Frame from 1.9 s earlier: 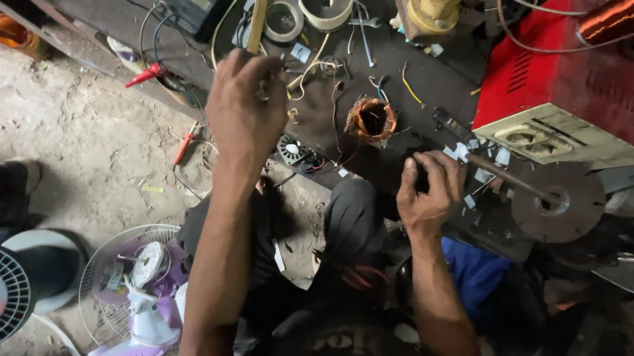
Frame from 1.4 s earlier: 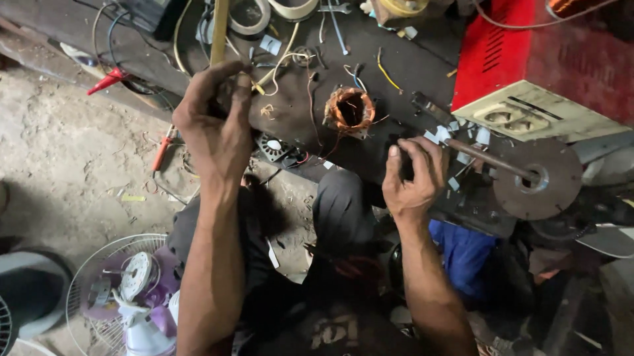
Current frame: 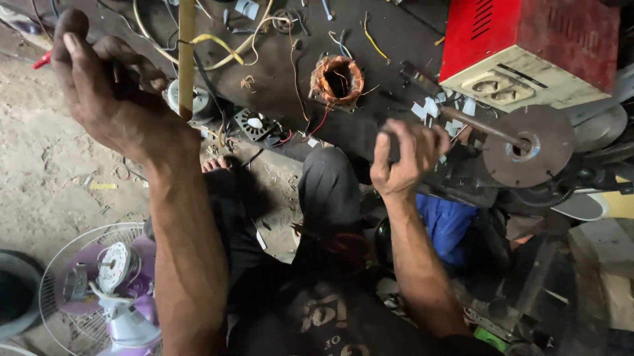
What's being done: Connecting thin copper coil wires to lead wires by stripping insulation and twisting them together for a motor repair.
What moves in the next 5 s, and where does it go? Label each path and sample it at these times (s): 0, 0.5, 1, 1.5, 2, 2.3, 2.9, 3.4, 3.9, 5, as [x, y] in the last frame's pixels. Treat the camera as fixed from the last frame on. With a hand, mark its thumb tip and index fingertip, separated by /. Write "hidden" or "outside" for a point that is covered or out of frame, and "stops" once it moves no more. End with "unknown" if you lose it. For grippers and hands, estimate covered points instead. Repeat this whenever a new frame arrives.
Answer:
right hand: [381, 133]/[386, 122] [386, 133]/[386, 127] [381, 132]/[384, 124] [385, 131]/[386, 123] [385, 133]/[386, 125] [385, 131]/[384, 125] [394, 128]/[392, 122] [400, 122]/[399, 118] [399, 125]/[395, 121] [396, 126]/[393, 124]

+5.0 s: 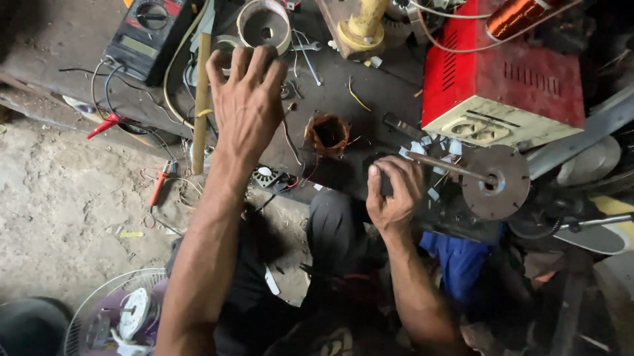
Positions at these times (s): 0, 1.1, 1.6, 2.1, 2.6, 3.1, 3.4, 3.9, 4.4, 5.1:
short white lead wire: hidden [334, 207] [336, 196] [338, 187] [316, 162] [324, 161] [322, 161] [330, 161] stops
left hand: [259, 83]/[277, 67] [313, 212]/[320, 210] [327, 216]/[338, 195] [331, 191]/[334, 188] [311, 166]/[313, 165] [318, 165]/[319, 162] [319, 166]/[322, 163] stops
right hand: [375, 165]/[375, 164] [359, 208]/[355, 203] [346, 197]/[354, 196] [352, 177]/[354, 182] [331, 160]/[342, 149] [333, 158]/[335, 157] [341, 164]/[347, 157] [338, 161]/[340, 154] stops

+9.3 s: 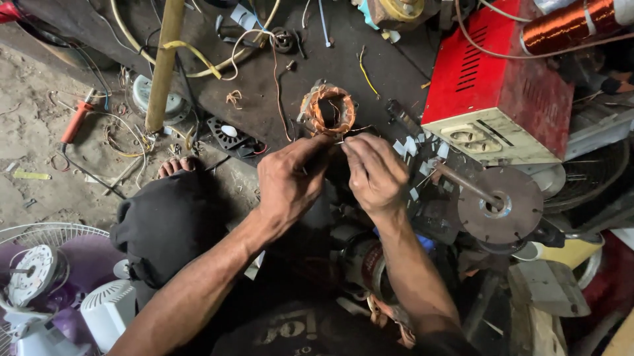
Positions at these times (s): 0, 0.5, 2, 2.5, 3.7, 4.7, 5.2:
short white lead wire: [337, 144] [339, 144] [323, 150] [323, 150] [323, 150] hidden hidden
long brown lead wire: [279, 102] [279, 102] hidden [357, 246] [345, 183] [337, 149] [336, 148]
bent yellow and white wire: [197, 51] [197, 51] [167, 53] hidden hidden hidden hidden
left hand: [331, 151]/[334, 146] [326, 159]/[327, 156] [244, 121]/[262, 111] [351, 255]/[347, 246] [346, 185]/[344, 185] [338, 155]/[337, 155] [336, 155]/[335, 153]
right hand: [346, 141]/[346, 141] [352, 150]/[357, 144] [309, 282]/[317, 263] [328, 274]/[329, 258] [347, 181]/[348, 177] [348, 153]/[354, 148] [347, 144]/[346, 139]

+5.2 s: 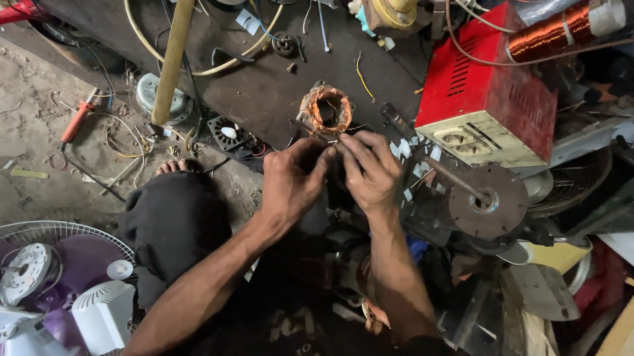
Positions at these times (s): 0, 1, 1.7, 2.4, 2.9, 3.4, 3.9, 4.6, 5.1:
left hand: [333, 151]/[332, 150] [323, 164]/[327, 149] stops

